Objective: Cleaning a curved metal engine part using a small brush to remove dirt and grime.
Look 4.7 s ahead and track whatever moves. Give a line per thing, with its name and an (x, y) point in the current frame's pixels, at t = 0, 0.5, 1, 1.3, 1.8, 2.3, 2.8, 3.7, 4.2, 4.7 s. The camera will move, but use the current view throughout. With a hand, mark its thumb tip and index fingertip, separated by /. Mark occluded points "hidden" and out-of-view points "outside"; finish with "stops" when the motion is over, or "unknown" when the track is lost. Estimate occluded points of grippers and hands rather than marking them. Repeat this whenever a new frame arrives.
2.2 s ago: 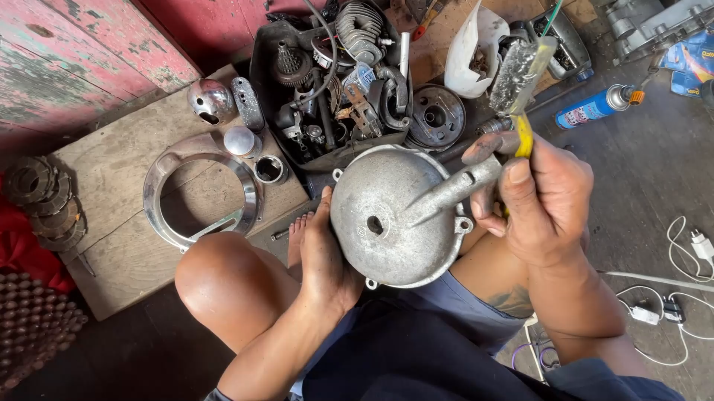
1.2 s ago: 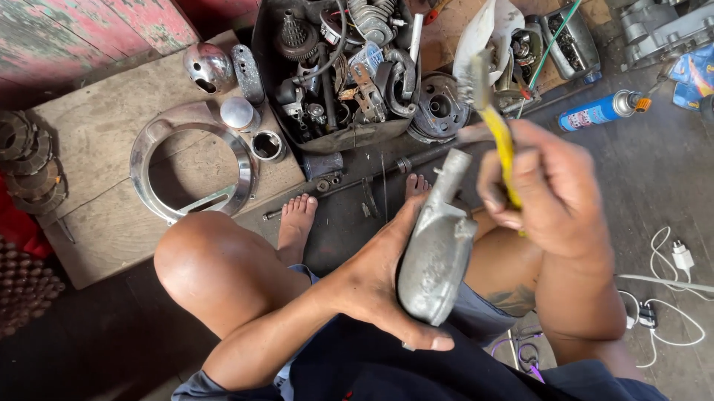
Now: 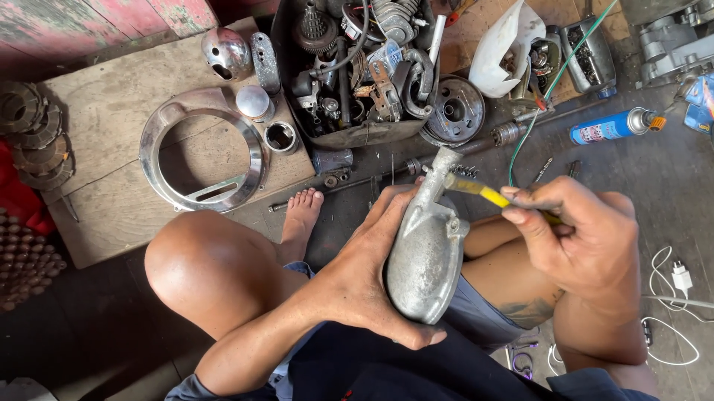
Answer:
round silver metal engine cover with tube: (425, 253) (431, 252) (430, 250) (429, 247) (430, 245) (424, 232) (429, 237) (434, 256) (442, 275) (409, 220)
small yellow-handled wire brush: (494, 197) (502, 193) (482, 215) (482, 207) (459, 210) (465, 209) (471, 199) (501, 180) (539, 141) (508, 150)
left hand: (435, 338)/(440, 190) (436, 339)/(448, 193) (442, 330)/(445, 191) (442, 326)/(445, 194) (446, 320)/(445, 185) (437, 301)/(415, 174) (442, 313)/(427, 173) (439, 346)/(455, 201) (443, 365)/(459, 214) (418, 284)/(414, 171)
right hand: (507, 210)/(527, 211) (511, 208)/(529, 208) (497, 236)/(503, 231) (498, 222)/(508, 226) (478, 223)/(485, 216) (477, 226)/(487, 220) (488, 218)/(489, 216) (515, 199)/(524, 195) (550, 149)/(563, 154) (520, 167)/(529, 171)

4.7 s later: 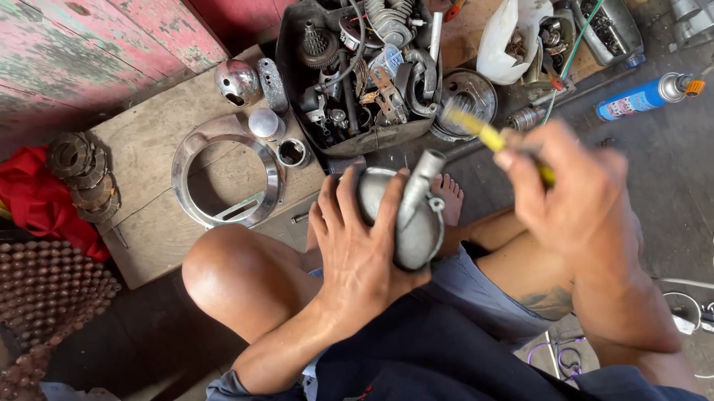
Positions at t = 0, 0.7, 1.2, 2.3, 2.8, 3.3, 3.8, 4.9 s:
round silver metal engine cover with tube: (406, 218) (400, 211) (400, 210) (395, 210) (403, 215) (407, 217) (410, 216) (418, 227)
small yellow-handled wire brush: (492, 138) (470, 179) (475, 170) (469, 172) (461, 175) (472, 179) (480, 183) (465, 209)
left hand: (425, 280)/(401, 171) (424, 265)/(386, 163) (429, 268)/(383, 163) (429, 268)/(376, 164) (431, 271)/(389, 167) (436, 278)/(394, 168) (441, 276)/(396, 169) (442, 290)/(402, 173)
right hand: (505, 153)/(516, 156) (484, 192)/(501, 185) (490, 183)/(507, 181) (483, 180)/(500, 178) (473, 189)/(492, 181) (486, 192)/(507, 189) (498, 196)/(516, 192) (481, 218)/(489, 209)

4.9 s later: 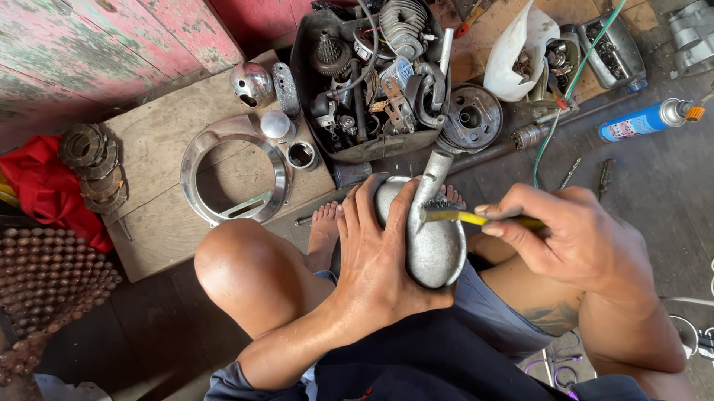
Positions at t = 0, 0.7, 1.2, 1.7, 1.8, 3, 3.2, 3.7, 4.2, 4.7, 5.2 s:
round silver metal engine cover with tube: (428, 233) (434, 236) (436, 239) (437, 241) (437, 241) (445, 260) (444, 260) (397, 203) (388, 195) (407, 203) (441, 226)
small yellow-handled wire brush: (474, 218) (491, 197) (480, 219) (502, 197) (482, 219) (492, 221) (528, 182) (482, 216) (467, 208) (470, 207) (506, 218)
left hand: (448, 296)/(417, 179) (454, 304)/(419, 179) (457, 307)/(423, 184) (455, 316)/(427, 187) (453, 316)/(428, 186) (456, 338)/(456, 199) (457, 339)/(455, 201) (437, 225)/(382, 160) (431, 228)/(362, 155) (461, 243)/(374, 166) (474, 300)/(360, 165)
right hand: (490, 229)/(498, 220) (507, 206)/(525, 203) (497, 233)/(504, 233) (517, 210)/(529, 203) (497, 232)/(504, 228) (508, 233)/(520, 224) (541, 194)/(557, 187) (506, 232)/(510, 222) (484, 228)/(489, 219) (435, 254)/(452, 208) (483, 276)/(505, 250)

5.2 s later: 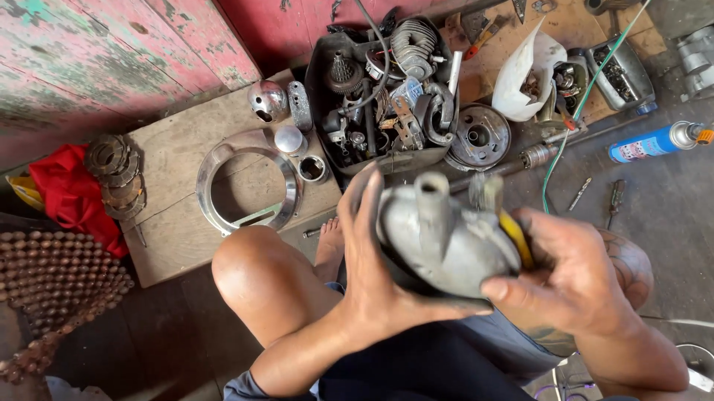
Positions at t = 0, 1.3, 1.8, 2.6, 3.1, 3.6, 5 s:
round silver metal engine cover with tube: (446, 237) (421, 241) (404, 215) (401, 202) (409, 217) (418, 215) (402, 204)
small yellow-handled wire brush: (511, 232) (503, 241) (463, 241) (460, 244) (461, 242) (472, 244) (461, 198)
left hand: (478, 310)/(371, 177) (430, 271)/(389, 261) (419, 246)/(362, 250) (411, 237)/(360, 254) (424, 256)/(370, 257) (430, 257)/(376, 253) (421, 236)/(398, 221)
right hand: (487, 288)/(510, 263) (517, 253)/(527, 246) (479, 259)/(483, 253) (475, 260)/(473, 249) (477, 259)/(477, 243) (488, 259)/(487, 248) (469, 215)/(469, 195)

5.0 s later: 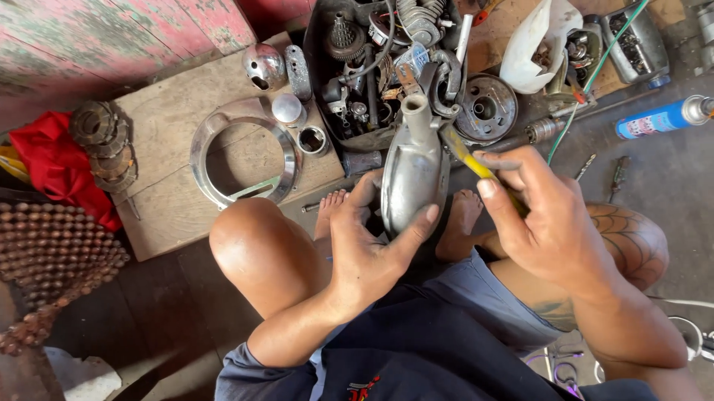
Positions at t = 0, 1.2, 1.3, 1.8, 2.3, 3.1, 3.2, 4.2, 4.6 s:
round silver metal engine cover with tube: (415, 173) (411, 171) (411, 171) (431, 187) (420, 175) (415, 183) (406, 179) (432, 186) (423, 174)
small yellow-handled wire brush: (477, 167) (474, 191) (474, 192) (473, 192) (483, 190) (456, 189) (463, 187) (466, 190) (482, 191)
left hand: (436, 207)/(410, 191) (428, 213)/(406, 200) (431, 216)/(407, 201) (449, 224)/(433, 213) (438, 211)/(416, 200) (436, 220)/(413, 196) (426, 213)/(404, 189) (451, 220)/(427, 219) (438, 210)/(419, 196)
right hand: (485, 186)/(485, 164) (489, 213)/(491, 195) (489, 214)/(492, 195) (486, 210)/(493, 194) (499, 211)/(498, 195) (465, 208)/(472, 206) (473, 204)/(480, 204) (481, 207)/(484, 209) (499, 212)/(501, 208)

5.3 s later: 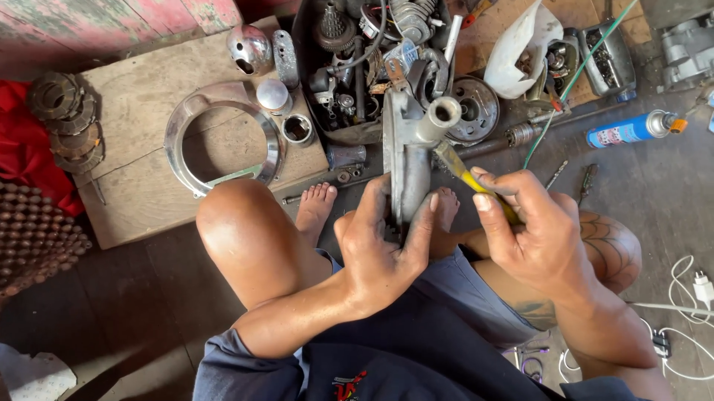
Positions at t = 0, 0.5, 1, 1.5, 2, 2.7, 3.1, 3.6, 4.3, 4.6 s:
round silver metal engine cover with tube: (409, 159) (400, 157) (410, 169) (424, 179) (426, 183) (426, 194) (426, 188) (421, 168) (419, 162) (415, 162)
small yellow-handled wire brush: (472, 180) (468, 181) (478, 179) (480, 178) (506, 175) (500, 177) (492, 179) (467, 187) (455, 206) (478, 177)
left hand: (430, 200)/(403, 199) (430, 203)/(401, 200) (430, 209)/(407, 199) (440, 212)/(419, 209) (435, 204)/(429, 191) (428, 208)/(407, 218) (426, 202)/(414, 206) (422, 193)/(413, 180) (425, 199)/(409, 189) (405, 191)/(398, 170)
right hand: (482, 199)/(489, 189) (478, 199)/(485, 192) (480, 195)/(496, 184) (481, 193)/(496, 188) (508, 189)/(526, 178) (505, 187)/(519, 184) (498, 191)/(511, 184) (477, 208)/(484, 196) (464, 224)/(473, 217) (485, 195)/(490, 188)

